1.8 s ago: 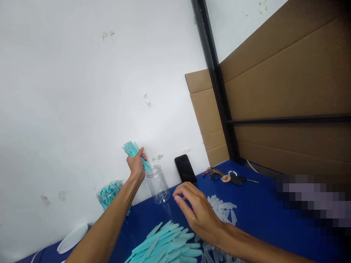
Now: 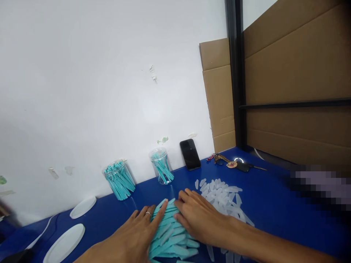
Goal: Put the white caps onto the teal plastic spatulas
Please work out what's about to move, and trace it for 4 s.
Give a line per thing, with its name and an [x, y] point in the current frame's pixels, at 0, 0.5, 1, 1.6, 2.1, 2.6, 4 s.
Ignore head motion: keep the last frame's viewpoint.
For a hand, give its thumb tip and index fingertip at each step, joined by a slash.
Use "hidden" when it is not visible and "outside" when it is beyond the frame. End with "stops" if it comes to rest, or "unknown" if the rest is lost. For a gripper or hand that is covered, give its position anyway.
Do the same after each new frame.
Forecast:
bunch of capped teal spatulas: [167, 234] [162, 227] [158, 224] [141, 187] [144, 169] [142, 132] [158, 166]
left hand: outside/[166, 202] [154, 242]/[164, 211] [163, 231]/[162, 214] [150, 190]/[146, 191] [154, 161]/[153, 161] [147, 118]/[145, 117] [159, 145]/[156, 141]
right hand: [176, 214]/[175, 211] [172, 215]/[169, 213] [170, 207]/[174, 216] [182, 169]/[178, 171] [138, 112]/[142, 109] [126, 101]/[119, 94] [136, 138]/[141, 134]

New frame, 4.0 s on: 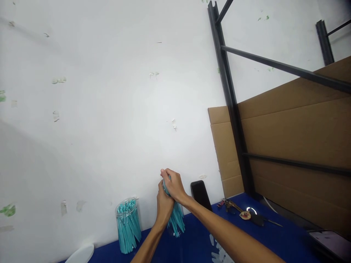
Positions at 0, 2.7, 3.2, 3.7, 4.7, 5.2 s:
clear plastic jar: [128, 225] [128, 225] [128, 225] [128, 225] outside outside
bunch of uncapped teal spatulas: [128, 226] [128, 226] [128, 226] [128, 226] outside outside

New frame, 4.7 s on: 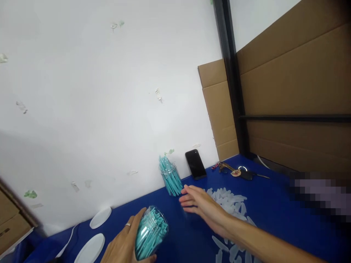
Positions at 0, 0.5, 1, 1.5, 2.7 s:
clear plastic jar: [147, 235] [160, 236] [154, 237] [152, 237] [145, 244]
bunch of uncapped teal spatulas: [150, 232] [167, 235] [165, 231] [169, 230] [161, 237]
left hand: [145, 252]/[142, 208] outside/[165, 210] outside/[158, 212] outside/[156, 212] outside/[152, 217]
right hand: [184, 186]/[181, 198] [195, 169]/[195, 177] [180, 213]/[177, 197] [209, 225]/[212, 219] [180, 249]/[173, 218]

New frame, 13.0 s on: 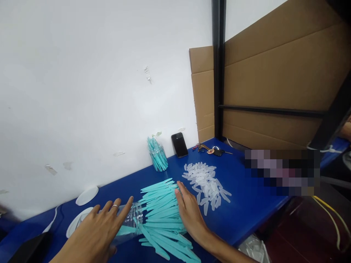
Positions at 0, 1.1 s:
clear plastic jar: [122, 223] [67, 239]
left hand: [106, 244]/[132, 201] [46, 261]/[81, 216]

